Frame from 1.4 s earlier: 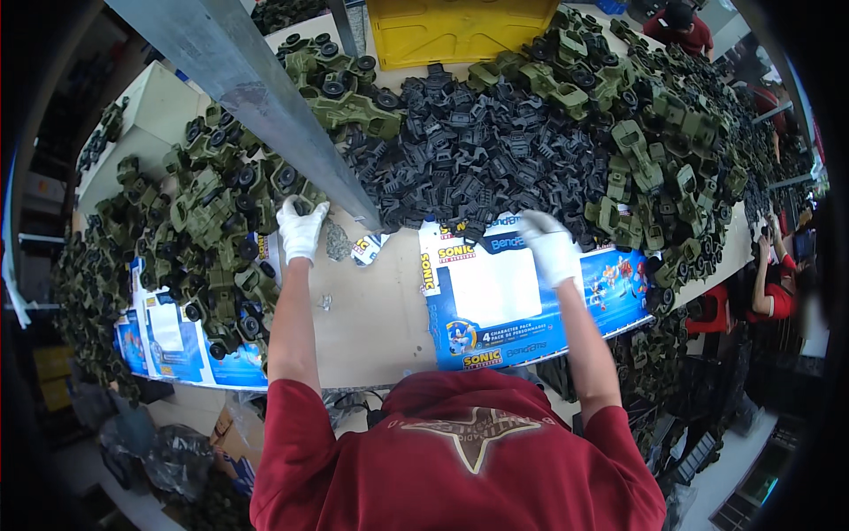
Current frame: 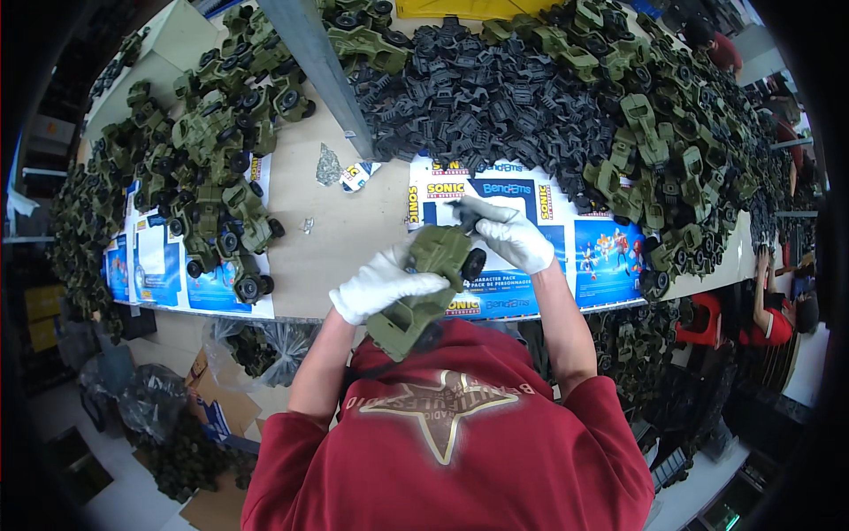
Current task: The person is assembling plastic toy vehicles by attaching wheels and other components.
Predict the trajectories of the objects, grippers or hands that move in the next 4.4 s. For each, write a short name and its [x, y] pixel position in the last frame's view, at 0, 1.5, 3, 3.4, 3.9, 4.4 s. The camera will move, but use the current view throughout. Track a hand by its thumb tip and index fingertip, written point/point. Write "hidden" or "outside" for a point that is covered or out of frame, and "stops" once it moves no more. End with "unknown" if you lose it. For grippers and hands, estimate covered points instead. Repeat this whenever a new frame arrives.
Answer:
green toy jeep: [422, 289] [446, 297] [370, 246] [387, 264] [426, 278] [438, 278]
black plastic grille piece: [466, 212] [452, 238] [486, 213] [509, 230] [465, 221] [465, 217]
left hand: [442, 283]/[436, 229] [469, 290]/[451, 230] [387, 270]/[375, 212] [404, 271]/[389, 233] [453, 278]/[442, 237] [465, 273]/[450, 239]
right hand: [483, 226]/[461, 202] [459, 258]/[466, 230] [487, 219]/[489, 204] [508, 238]/[526, 211] [487, 230]/[464, 211] [491, 216]/[465, 209]

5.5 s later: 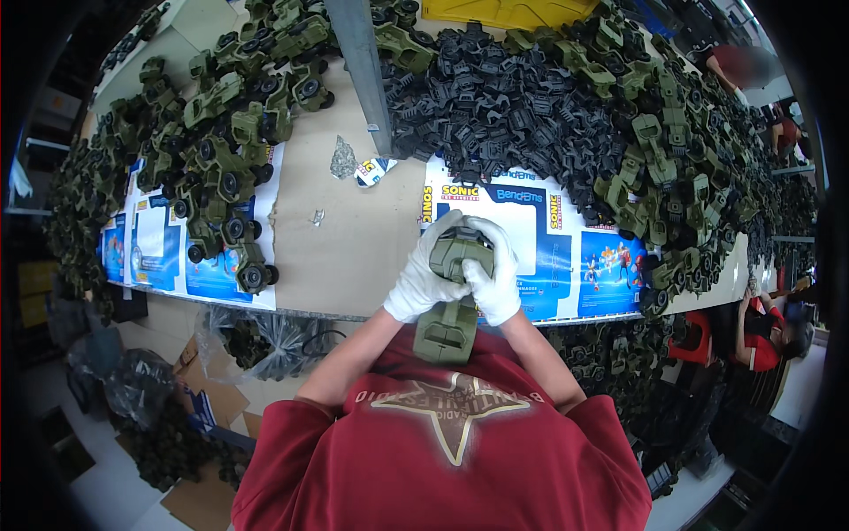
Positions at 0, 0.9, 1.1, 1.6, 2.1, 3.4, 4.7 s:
green toy jeep: [452, 295] [426, 313] [391, 320] [437, 285] [512, 243] hidden hidden
green toy jeep: [251, 264] [245, 258] [264, 257] [336, 265] [346, 263] [401, 228] [452, 283]
black plastic grille piece: [464, 234] [417, 272] [372, 291] [437, 219] hidden hidden hidden
left hand: [474, 291]/[458, 225] [252, 237]/[241, 241] [277, 249]/[272, 255] [351, 269]/[339, 273] [360, 274]/[348, 268] [405, 220]/[350, 201] [470, 280]/[449, 223]
right hand: [463, 260]/[472, 226] [442, 337]/[419, 299] [416, 324]/[410, 297] [452, 280]/[443, 262] [543, 221]/[526, 210] [483, 221]/[489, 205] [505, 235]/[484, 219]

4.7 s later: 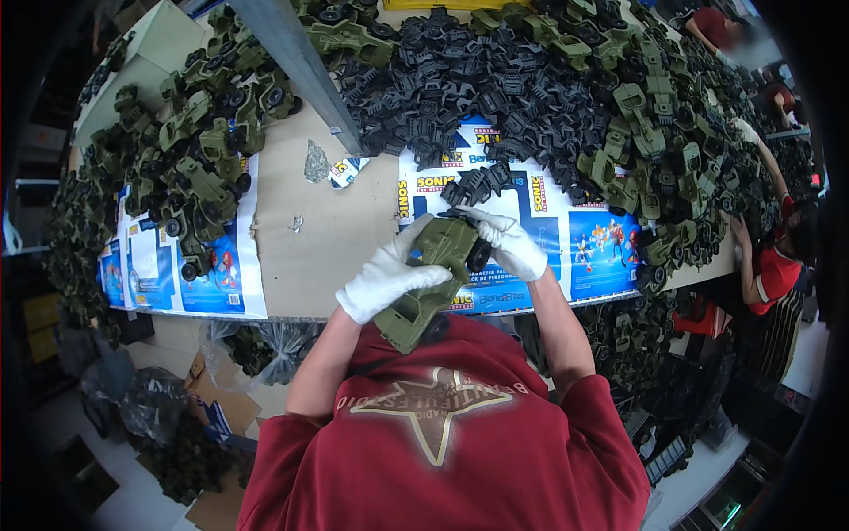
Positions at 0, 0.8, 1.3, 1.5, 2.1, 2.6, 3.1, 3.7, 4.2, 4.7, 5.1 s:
green toy jeep: [427, 281] [431, 281] [427, 290] [420, 282] [456, 231] hidden hidden hidden hidden hidden hidden
green toy jeep: [195, 251] [195, 251] [195, 251] [195, 251] [195, 251] [195, 251] [184, 235] [352, 244] [382, 263] [381, 271] [399, 263]
black plastic grille piece: [456, 216] [432, 217] [426, 229] [412, 219] hidden hidden hidden hidden hidden hidden hidden
black plastic grille piece: hidden hidden hidden hidden hidden hidden [477, 187] [468, 184] [449, 192] [476, 212] [501, 236]
left hand: [447, 276]/[424, 218] [450, 269]/[420, 197] [442, 275]/[417, 221] [432, 252]/[409, 214] [378, 227]/[406, 227] [343, 252]/[352, 252] [204, 242]/[174, 239] [338, 250]/[346, 246] [403, 283]/[399, 237] [400, 273]/[384, 231] [420, 262]/[404, 232]
right hand: [482, 225]/[462, 209] [464, 199]/[435, 206] [430, 253]/[442, 218] [424, 261]/[416, 238] [473, 228]/[466, 220] [718, 165]/[707, 149] [475, 203]/[491, 175] [477, 196]/[488, 171] [445, 212]/[446, 184] [484, 231]/[490, 208] [503, 250]/[514, 222]

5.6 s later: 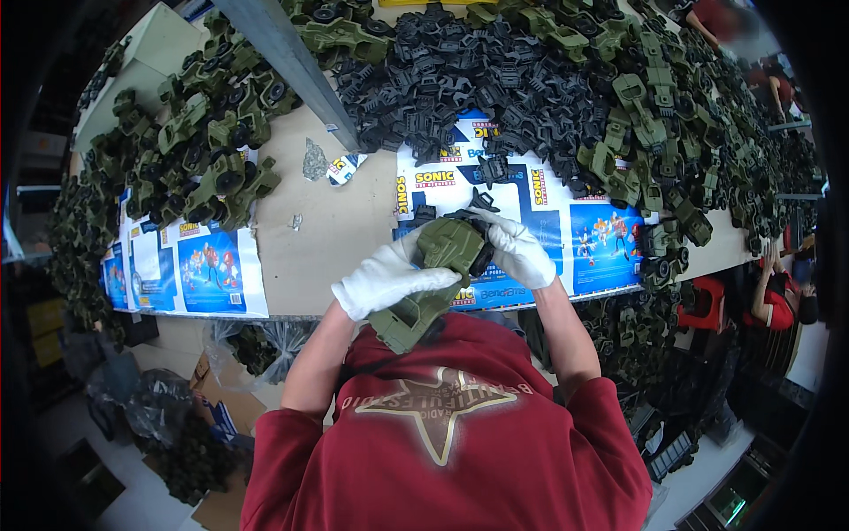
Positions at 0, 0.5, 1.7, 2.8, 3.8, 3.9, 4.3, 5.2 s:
green toy jeep: [427, 283] [439, 276] [615, 139] hidden hidden hidden hidden hidden
green toy jeep: [214, 183] [214, 183] [215, 177] [375, 252] [435, 269] [447, 266] [442, 278] hidden
green toy jeep: [249, 192] [249, 192] [251, 187] [298, 223] [298, 223] [298, 223] [298, 223] [315, 222]
black plastic grille piece: [483, 202] [483, 202] [483, 202] [487, 226] [461, 199] [458, 197] [441, 216] hidden
left hand: [456, 279]/[449, 226] [466, 267]/[448, 222] [262, 177]/[212, 159] [371, 252]/[395, 240] [442, 260]/[460, 247] [452, 264]/[453, 223] [451, 268]/[435, 203] [331, 233]/[306, 209]
right hand: [497, 229]/[468, 211] [488, 211]/[463, 204] [632, 169]/[595, 136] [486, 243]/[493, 209] [484, 199]/[453, 194] [482, 186]/[452, 192] [460, 230]/[450, 205] [478, 188]/[487, 170]

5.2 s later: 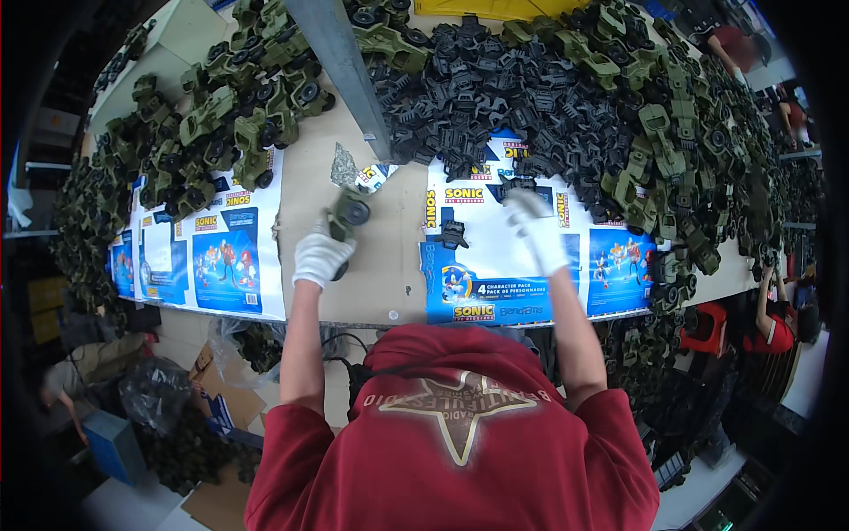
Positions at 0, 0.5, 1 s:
green toy jeep: [341, 228] [387, 258] [381, 257]
black plastic grille piece: [454, 235] [495, 246] [498, 257]
left hand: [356, 241]/[331, 214] [385, 268]/[398, 257] [388, 239]/[348, 219]
right hand: [508, 209]/[517, 191] [499, 254]/[500, 246] [490, 264]/[504, 240]

